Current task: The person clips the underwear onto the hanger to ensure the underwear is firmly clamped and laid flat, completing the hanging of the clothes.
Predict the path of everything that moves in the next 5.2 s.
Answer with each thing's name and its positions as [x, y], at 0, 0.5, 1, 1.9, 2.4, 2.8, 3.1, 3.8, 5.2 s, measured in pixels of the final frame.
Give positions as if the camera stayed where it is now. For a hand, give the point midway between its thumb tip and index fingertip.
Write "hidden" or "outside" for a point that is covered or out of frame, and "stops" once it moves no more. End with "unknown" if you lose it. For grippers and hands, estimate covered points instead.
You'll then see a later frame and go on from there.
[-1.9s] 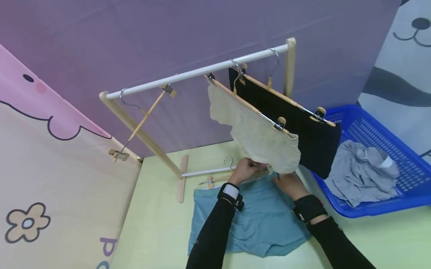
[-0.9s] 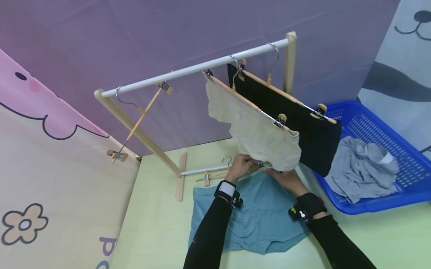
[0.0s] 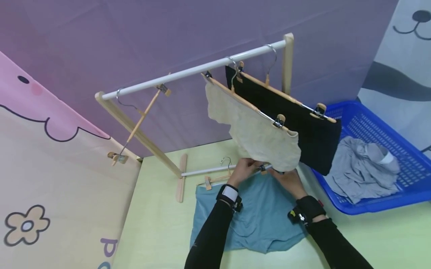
teal boxer briefs: [255, 214] [251, 213] [246, 216] [248, 219] [247, 219] [248, 220] [246, 219] [238, 216] [234, 218]
wooden clip hanger: [228, 179] [236, 176] [230, 178] [235, 177] [237, 175] [237, 176] [237, 180] [227, 178] [227, 184]
left hand: [262, 163] [234, 161] [206, 186] [208, 189] [204, 190] [202, 187] [200, 187] [196, 189] [165, 153]
right hand: [274, 163] [276, 166] [242, 177] [206, 183] [203, 177] [203, 178] [203, 181] [263, 176] [259, 189]

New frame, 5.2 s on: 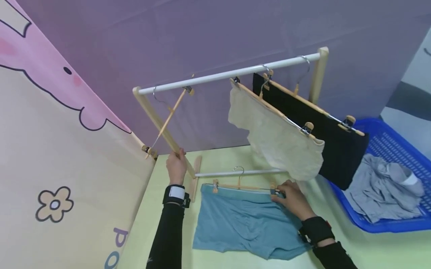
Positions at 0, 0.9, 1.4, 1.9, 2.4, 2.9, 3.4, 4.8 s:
teal boxer briefs: [246, 223] [246, 210] [251, 182] [256, 153] [248, 131] [249, 134] [242, 144] [254, 141]
wooden clip hanger: [241, 188] [240, 173] [240, 154] [243, 122] [239, 98] [232, 103] [230, 111] [242, 107]
left hand: [183, 151] [184, 151] [184, 151] [184, 151] [184, 150] [184, 150] [184, 150] [241, 193]
right hand: [273, 196] [272, 184] [281, 175] [288, 148] [283, 124] [268, 122] [263, 143] [310, 181]

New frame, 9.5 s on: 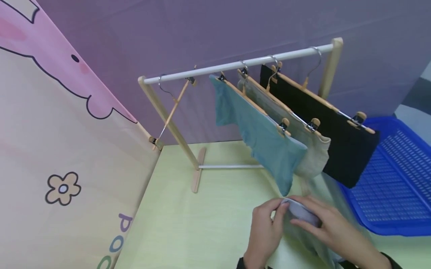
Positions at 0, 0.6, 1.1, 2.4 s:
light gray boxer briefs: [306, 223] [277, 223] [257, 233] [248, 221]
left hand: [290, 202] [227, 193] [197, 197] [185, 150]
right hand: [293, 212] [308, 225] [304, 217] [274, 224]

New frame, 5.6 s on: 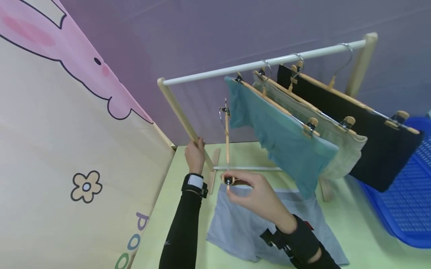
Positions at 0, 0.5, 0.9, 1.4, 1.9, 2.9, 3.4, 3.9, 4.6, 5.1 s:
light gray boxer briefs: [259, 229] [259, 229] [259, 229] [259, 229] [259, 229] [259, 229] [275, 228] [293, 226] [289, 223] [291, 222]
wooden clip hanger: [228, 138] [237, 201] [244, 203] [253, 194] [256, 194] [266, 180] [257, 179] [257, 180] [256, 182] [255, 182]
left hand: [203, 139] [202, 139] [202, 139] [203, 139] [226, 161] [266, 176] [300, 177] [299, 181] stops
right hand: [225, 184] [257, 226] [271, 211] [287, 198] [291, 199] [297, 182] unknown

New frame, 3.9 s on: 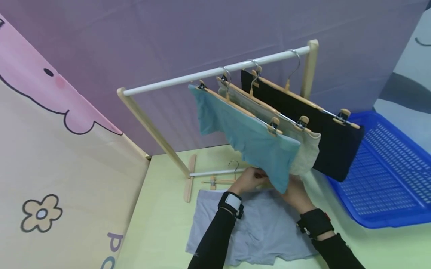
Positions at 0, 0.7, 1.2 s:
right hand: [276, 178] [278, 189] [278, 187]

